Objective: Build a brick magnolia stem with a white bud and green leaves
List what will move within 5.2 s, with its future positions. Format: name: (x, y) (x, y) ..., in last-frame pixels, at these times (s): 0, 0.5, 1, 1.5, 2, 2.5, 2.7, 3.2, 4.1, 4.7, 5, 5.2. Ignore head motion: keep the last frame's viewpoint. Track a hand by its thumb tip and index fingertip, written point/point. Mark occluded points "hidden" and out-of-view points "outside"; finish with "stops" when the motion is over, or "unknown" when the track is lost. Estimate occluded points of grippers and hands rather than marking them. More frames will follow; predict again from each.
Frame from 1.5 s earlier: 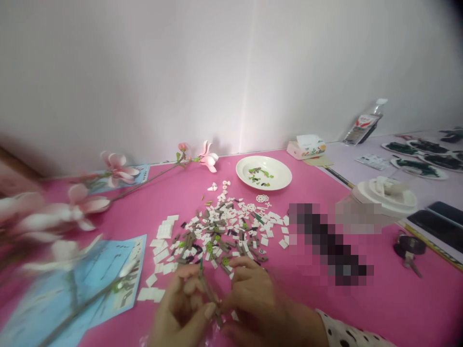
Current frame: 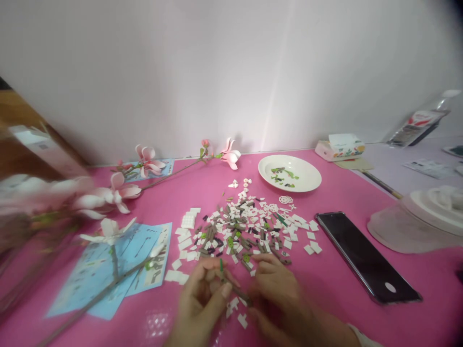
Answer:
brown brick stem with green tip: (231, 282) (231, 285) (217, 267) (206, 261) (206, 261) (206, 260) (205, 261) (201, 258) stops
left hand: (232, 280)/(229, 271) (243, 293)/(238, 293) (230, 278)/(229, 277) (220, 265)/(219, 265) (222, 267)/(220, 266) (223, 267)/(219, 265) (222, 267)/(217, 265) (215, 265)/(210, 262) (212, 265)/(203, 258) (213, 264)/(208, 257) stops
right hand: (258, 302)/(257, 312) (253, 301)/(257, 314) (259, 270)/(256, 281) (265, 254)/(257, 239) (261, 261)/(252, 239) (268, 251)/(260, 252) (270, 245)/(263, 239) (269, 246)/(263, 238) (277, 248)/(264, 228) (286, 246)/(273, 222) (282, 248)/(268, 225) (281, 248)/(265, 241)

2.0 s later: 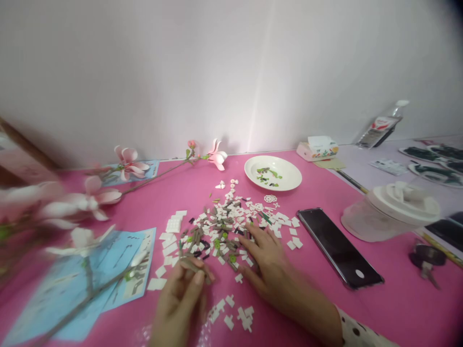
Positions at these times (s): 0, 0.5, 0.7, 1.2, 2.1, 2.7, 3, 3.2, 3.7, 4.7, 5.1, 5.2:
brown brick stem with green tip: (191, 265) (190, 264) (189, 265) (185, 263) (181, 262) (182, 261) (185, 261) stops
left hand: (207, 270)/(205, 268) (208, 270)/(204, 268) (207, 270)/(202, 268) (199, 268)/(195, 265) (196, 269)/(188, 262) (197, 267)/(193, 261) (197, 265)/(196, 261) (198, 267)/(195, 262) (198, 266)/(195, 260) (200, 266)/(200, 259) stops
right hand: (247, 260)/(238, 238) (253, 249)/(245, 251) (256, 243)/(248, 238) (254, 245)/(249, 236) (261, 245)/(250, 227) (270, 243)/(257, 221) (266, 246)/(253, 224) (265, 246)/(250, 240) (261, 256)/(249, 263) (251, 264)/(243, 267) stops

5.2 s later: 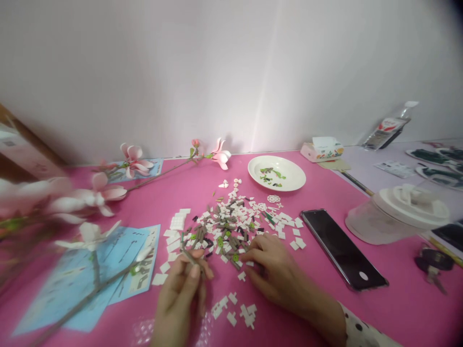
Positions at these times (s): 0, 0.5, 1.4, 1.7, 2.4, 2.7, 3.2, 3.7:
brown brick stem with green tip: (191, 257) (190, 257) (192, 258) (194, 256) (193, 252) (192, 252) (192, 248) (191, 245)
left hand: (203, 262)/(204, 257) (202, 262)/(202, 254) (202, 263)/(202, 253) (203, 259)/(204, 244) (201, 257)/(202, 239) (199, 256)/(201, 239) (194, 256)/(197, 238) (194, 256)/(197, 237)

